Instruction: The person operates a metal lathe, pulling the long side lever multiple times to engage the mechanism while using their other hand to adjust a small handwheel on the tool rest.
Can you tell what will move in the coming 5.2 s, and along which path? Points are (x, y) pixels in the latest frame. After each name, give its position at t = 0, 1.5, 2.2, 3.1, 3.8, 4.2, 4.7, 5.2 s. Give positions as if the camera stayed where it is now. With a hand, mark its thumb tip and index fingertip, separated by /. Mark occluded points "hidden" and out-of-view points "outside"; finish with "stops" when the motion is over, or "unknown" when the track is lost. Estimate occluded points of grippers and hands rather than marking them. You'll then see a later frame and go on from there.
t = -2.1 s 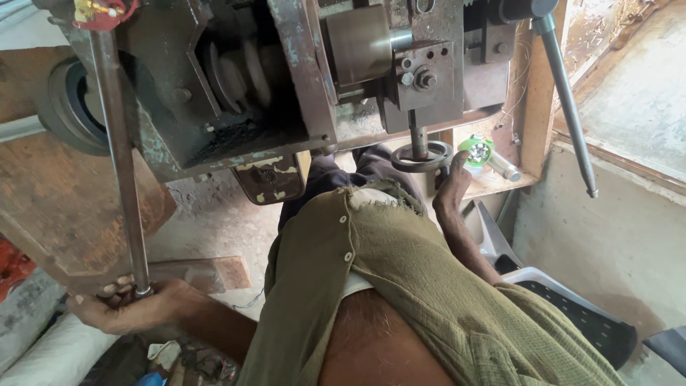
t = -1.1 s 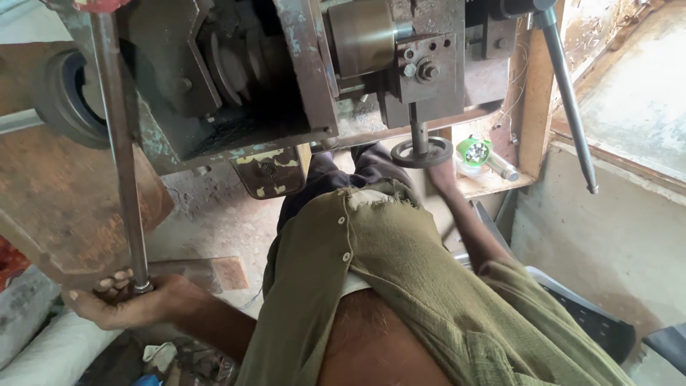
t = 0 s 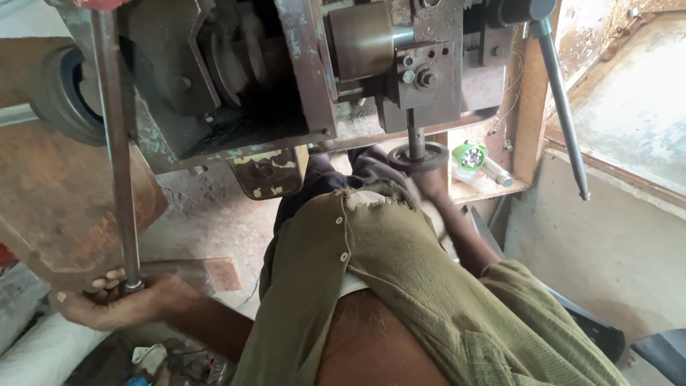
long steel lever: (119, 150) (127, 152) (145, 142) (129, 149) (127, 151) (127, 151) (131, 154) (125, 159)
left hand: (108, 288)/(66, 296) (81, 301)/(87, 277) (126, 284)/(84, 287) (86, 307)/(72, 280) (84, 304)/(64, 283) (82, 311)/(81, 281) (109, 296)/(72, 299) (91, 310)/(80, 287)
right hand: (407, 165)/(407, 161) (405, 160)/(404, 162) (408, 161)/(405, 155) (450, 160)/(428, 161) (470, 156)/(448, 170) (473, 151)/(448, 168) (415, 164)/(412, 166) (423, 164)/(418, 160)

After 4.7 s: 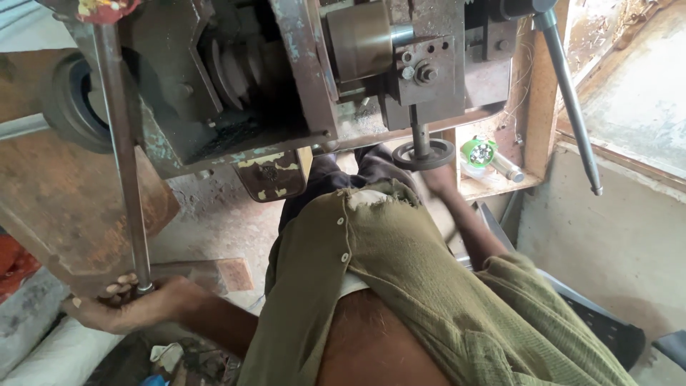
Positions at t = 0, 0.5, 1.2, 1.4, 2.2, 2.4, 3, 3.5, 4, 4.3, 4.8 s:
long steel lever: (125, 157) (120, 162) (117, 161) (114, 161) (133, 158) (137, 157) (125, 163) (132, 169) (123, 163) (135, 160) (150, 154)
left hand: (107, 298)/(71, 302) (90, 312)/(80, 289) (90, 314)/(71, 298) (85, 307)/(79, 290) (143, 283)/(111, 290) (153, 272)/(114, 295) (116, 293)/(79, 304) (115, 292)/(78, 299) (96, 309)/(73, 301) (130, 285)/(98, 297) (161, 270)/(125, 290)
right hand: (415, 159)/(411, 161) (422, 159)/(418, 155) (420, 161)/(415, 158) (396, 171)/(392, 151) (422, 155)/(422, 150) (420, 155)/(417, 152) (441, 171)/(434, 169) (445, 163)/(437, 165) (445, 167)/(434, 161) (415, 156)/(407, 147) (406, 156)/(405, 157)

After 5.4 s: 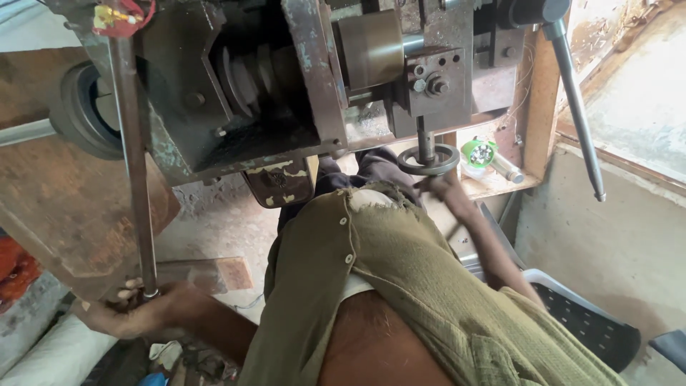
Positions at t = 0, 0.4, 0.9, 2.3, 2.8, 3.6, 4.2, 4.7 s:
left hand: (127, 298)/(85, 307) (104, 318)/(77, 305) (127, 277)/(87, 310) (103, 319)/(83, 298) (135, 299)/(100, 319) (118, 303)/(82, 296) (104, 320)/(82, 292) (101, 328)/(87, 295)
right hand: (432, 178)/(423, 177) (403, 177)/(399, 172) (470, 164)/(438, 168) (407, 164)/(411, 165) (423, 169)/(420, 164) (410, 178)/(408, 177) (472, 164)/(442, 176) (474, 158)/(452, 177)

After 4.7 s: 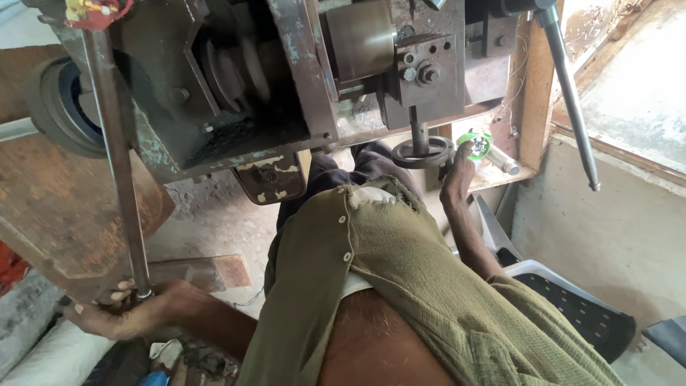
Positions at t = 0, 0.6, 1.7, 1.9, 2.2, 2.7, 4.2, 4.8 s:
left hand: (89, 327)/(74, 294) (96, 299)/(67, 300) (88, 316)/(57, 303) (93, 309)/(61, 310) (90, 314)/(65, 304) (109, 294)/(75, 305) (104, 307)/(71, 310) (92, 320)/(72, 299)
right hand: (467, 146)/(445, 165) (422, 174)/(415, 177) (436, 157)/(417, 171) (462, 147)/(437, 163) (469, 143)/(448, 165) (411, 159)/(406, 170) (432, 156)/(418, 167) (462, 147)/(443, 168)

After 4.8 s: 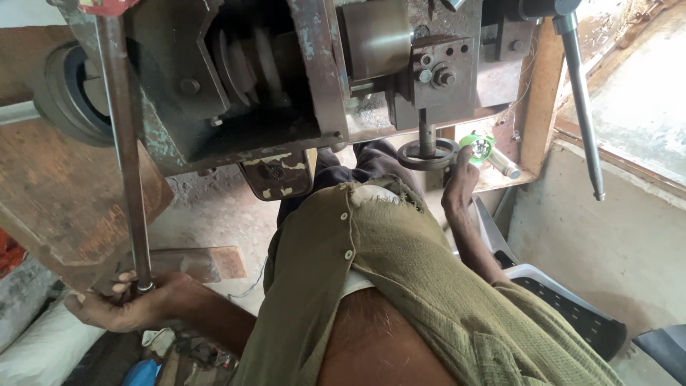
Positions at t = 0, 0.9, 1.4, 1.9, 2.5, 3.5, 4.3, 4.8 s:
left hand: (88, 312)/(69, 289) (157, 257)/(94, 302) (113, 275)/(72, 300) (124, 266)/(79, 302) (116, 279)/(83, 296) (106, 300)/(97, 281) (106, 272)/(66, 291) (91, 308)/(67, 282)
right hand: (469, 151)/(448, 171) (417, 158)/(404, 155) (440, 161)/(433, 161) (453, 153)/(426, 162) (476, 151)/(452, 171) (410, 157)/(409, 157) (411, 163)/(407, 165) (470, 148)/(439, 154)

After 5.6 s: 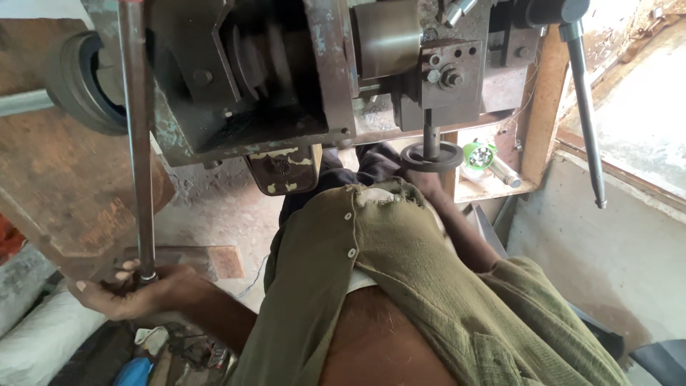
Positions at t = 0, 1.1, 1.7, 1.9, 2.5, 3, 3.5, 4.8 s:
long steel lever: (139, 142) (132, 151) (137, 154) (135, 156) (134, 153) (131, 153) (141, 152) (143, 154)
left hand: (125, 262)/(85, 289) (113, 297)/(75, 294) (119, 278)/(81, 298) (121, 280)/(83, 300) (127, 281)/(89, 299) (137, 268)/(95, 301) (119, 279)/(79, 297) (127, 273)/(88, 295)
right hand: (403, 158)/(406, 163) (435, 160)/(430, 157) (475, 153)/(445, 154) (478, 153)/(447, 160) (411, 163)/(411, 164) (407, 170)/(408, 158) (421, 175)/(426, 166) (479, 151)/(455, 168)

